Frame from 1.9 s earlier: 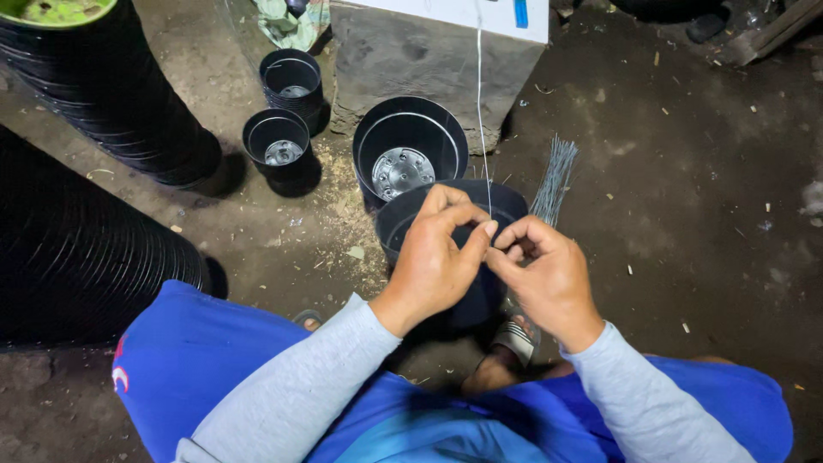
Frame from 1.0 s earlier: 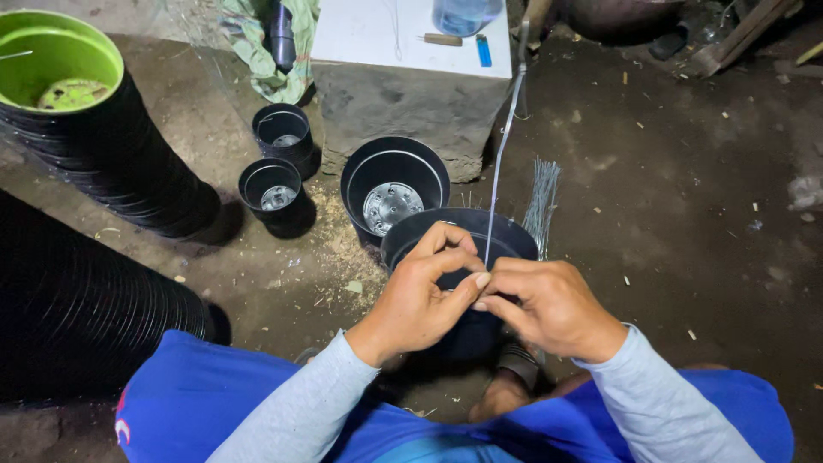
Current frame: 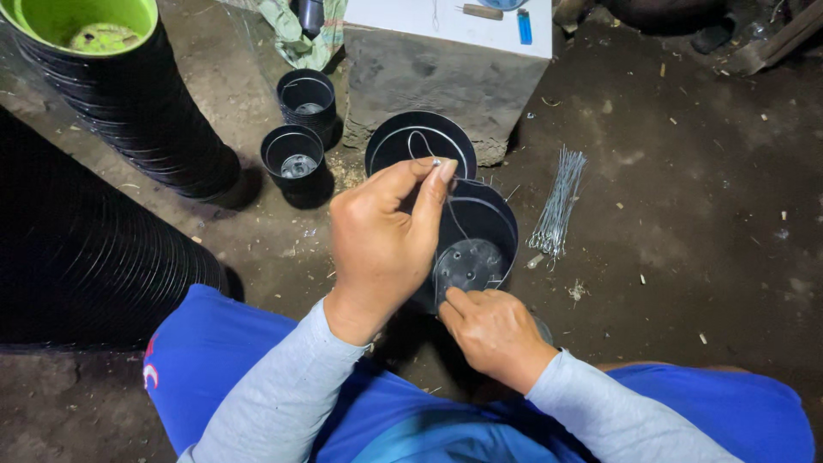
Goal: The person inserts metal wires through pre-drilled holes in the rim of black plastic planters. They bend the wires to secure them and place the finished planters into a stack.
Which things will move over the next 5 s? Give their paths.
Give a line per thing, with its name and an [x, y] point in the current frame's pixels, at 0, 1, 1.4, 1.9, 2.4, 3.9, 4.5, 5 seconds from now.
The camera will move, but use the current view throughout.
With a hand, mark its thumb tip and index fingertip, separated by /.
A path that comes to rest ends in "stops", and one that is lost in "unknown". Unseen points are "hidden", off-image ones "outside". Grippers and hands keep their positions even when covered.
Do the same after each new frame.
black plastic planter: [460, 251] [371, 312] [425, 252] outside outside hidden hidden hidden
metal wire hanger: [446, 199] [471, 198] [451, 206] [260, 171] outside hidden hidden hidden
metal wire hanger: hidden hidden hidden hidden hidden [488, 234] [498, 232] [516, 220]
left hand: [446, 170]/[445, 163] [450, 221]/[456, 197] [298, 148]/[261, 94] outside outside unknown
right hand: [450, 325]/[455, 322] [494, 291]/[472, 242] [499, 287]/[490, 266] outside outside [480, 287]/[482, 280] [498, 253]/[504, 253] [512, 243]/[506, 241]

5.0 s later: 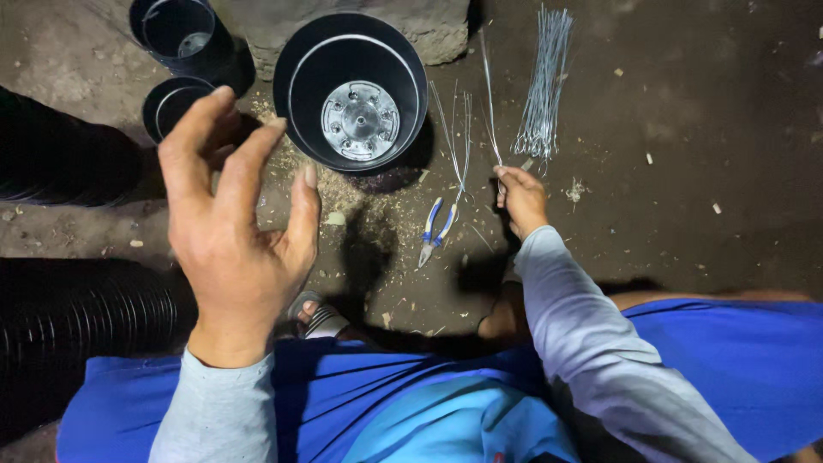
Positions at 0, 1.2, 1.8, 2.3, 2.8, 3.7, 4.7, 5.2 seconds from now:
metal wire hanger: [494, 129] [443, 236] [434, 229] [441, 229] [426, 210] [445, 209] [324, 154] [340, 112]
left hand: [306, 167]/[277, 133] [433, 200]/[443, 186] [413, 192]/[421, 179] [421, 193]/[427, 159] [423, 196]/[416, 173] [413, 183]/[431, 157] [271, 123]/[271, 109] [301, 117]/[303, 80]
right hand: [493, 158]/[486, 157] [450, 185]/[443, 185] [448, 213]/[444, 218] [463, 206]/[458, 209] [458, 233]/[449, 232] [482, 186]/[470, 196] [441, 260]/[443, 250] [457, 229]/[449, 220]

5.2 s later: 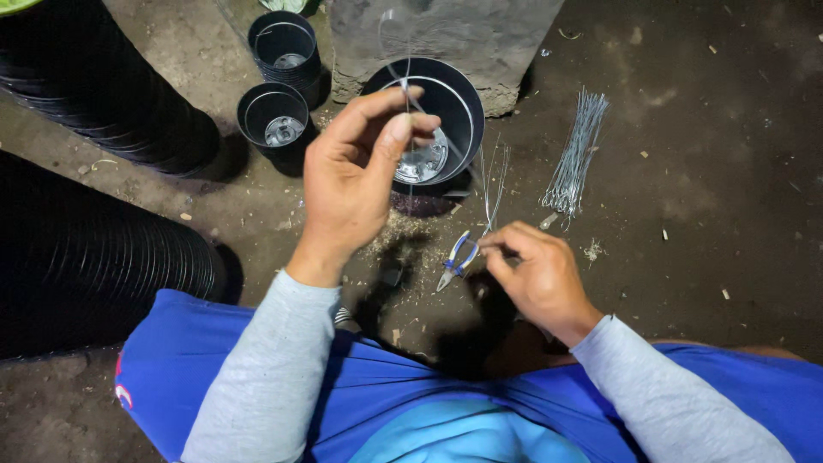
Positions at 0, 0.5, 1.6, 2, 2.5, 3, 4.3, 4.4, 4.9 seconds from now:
black plastic planter: [435, 122] [417, 122] [418, 95] [473, 209] [478, 233] [479, 240] [446, 205] [450, 200] [458, 232]
metal wire hanger: [418, 129] [645, 76] [611, 52] [534, 144] [453, 48] [448, 59] [398, 102] [393, 94] [406, 82]
left hand: [400, 121]/[407, 95] [398, 176]/[407, 156] [441, 166]/[438, 157] [459, 191]/[453, 180] [464, 203]/[474, 194] [466, 208]/[473, 198] [461, 215]/[454, 195] [460, 215]/[452, 194] [452, 220]/[454, 210]
right hand: [490, 249]/[484, 241] [581, 173]/[578, 163] [550, 160]/[551, 147] [550, 160]/[555, 144] [502, 204]/[501, 185] [503, 207]/[501, 188] [476, 225]/[475, 213] [474, 225]/[474, 215] [472, 233]/[484, 212]

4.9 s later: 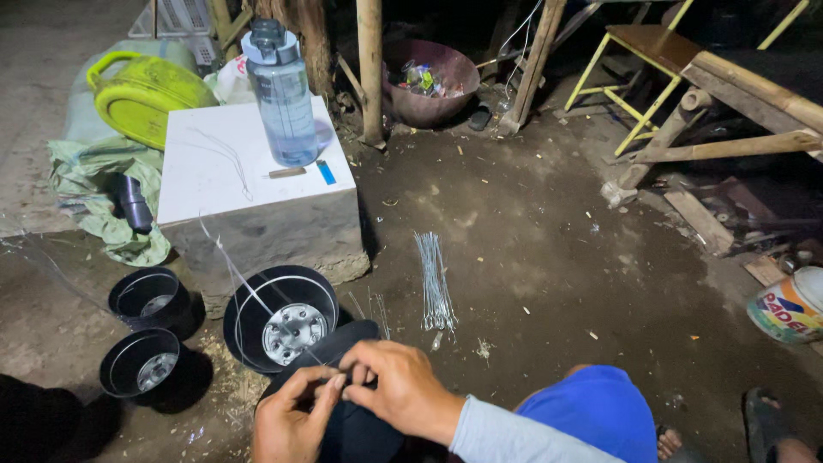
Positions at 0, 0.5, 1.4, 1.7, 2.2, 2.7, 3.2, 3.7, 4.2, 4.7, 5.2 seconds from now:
black plastic planter: [337, 392] [333, 384] [345, 385] [355, 398] [337, 394] [351, 407] [347, 426] [357, 429] [352, 461] [331, 429] [343, 444]
metal wire hanger: [251, 293] [302, 281] [279, 273] [280, 275] [275, 273] [309, 282] [320, 287] [280, 276] [346, 267] [294, 253] [317, 244]
left hand: [336, 382]/[335, 373] [346, 406]/[341, 391] [352, 393]/[342, 376] [349, 392]/[349, 383] [339, 384]/[339, 382] [346, 384]/[339, 382] [359, 390]/[354, 385] [339, 382]/[335, 377] [351, 389]/[346, 380] [331, 374]/[325, 374] [325, 378]/[320, 374]
right hand: [344, 388]/[348, 366] [353, 407]/[360, 393] [360, 390]/[357, 379] [361, 392]/[361, 387] [352, 398]/[357, 395] [345, 409]/[358, 400] [353, 397]/[366, 385] [353, 419]/[358, 401] [366, 414]/[366, 410] [380, 347]/[396, 320] [392, 329]/[398, 325]

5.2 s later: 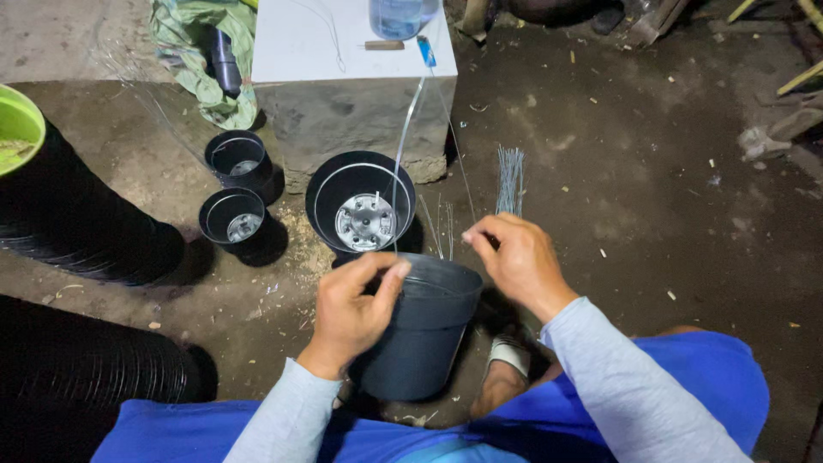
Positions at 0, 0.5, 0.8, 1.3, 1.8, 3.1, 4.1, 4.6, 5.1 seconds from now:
black plastic planter: [411, 328] [409, 338] [427, 320] [437, 304] [447, 313] [421, 299] [415, 281] [417, 313] [417, 313]
metal wire hanger: [414, 129] [367, 122] [369, 116] [341, 161] [367, 181] [378, 151] [345, 190] [370, 179] [370, 180]
left hand: [404, 266]/[399, 261] [309, 225]/[324, 233] [335, 224]/[332, 220] [430, 289]/[430, 279] [414, 273]/[419, 268] [416, 294]/[417, 283] [413, 298]/[417, 298] [429, 291]/[422, 279] [439, 296]/[438, 288]
right hand: [471, 236]/[476, 233] [480, 227]/[475, 231] [482, 231]/[482, 236] [459, 237]/[463, 231] [469, 245]/[462, 243] [451, 283]/[460, 268] [423, 305]/[436, 292] [445, 300]/[437, 281] [449, 293]/[447, 295]

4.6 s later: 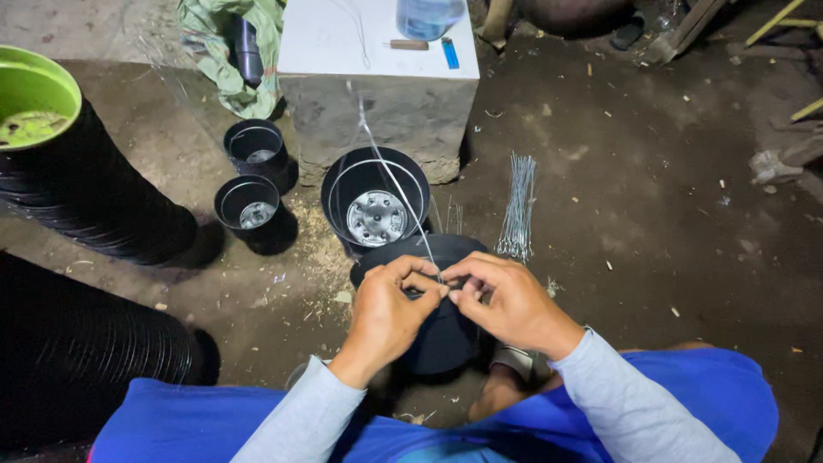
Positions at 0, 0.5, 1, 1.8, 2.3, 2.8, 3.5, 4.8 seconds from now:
black plastic planter: [427, 309] [427, 309] [409, 294] [423, 309] [429, 285] [394, 288] [364, 296] outside
metal wire hanger: [390, 174] [389, 174] [374, 176] [372, 176] [384, 233] [345, 241] [357, 260] outside
left hand: [440, 288]/[434, 275] [450, 293]/[450, 285] [437, 271]/[428, 270] [443, 277]/[439, 275] [393, 237]/[378, 243] [302, 204]/[313, 192] [345, 232]/[357, 225] outside/[73, 204]
right hand: [455, 298]/[448, 278] [459, 292]/[457, 293] [450, 299]/[448, 296] [454, 306]/[449, 298] [453, 314]/[453, 313] [439, 335]/[441, 328] [425, 360]/[414, 318] outside

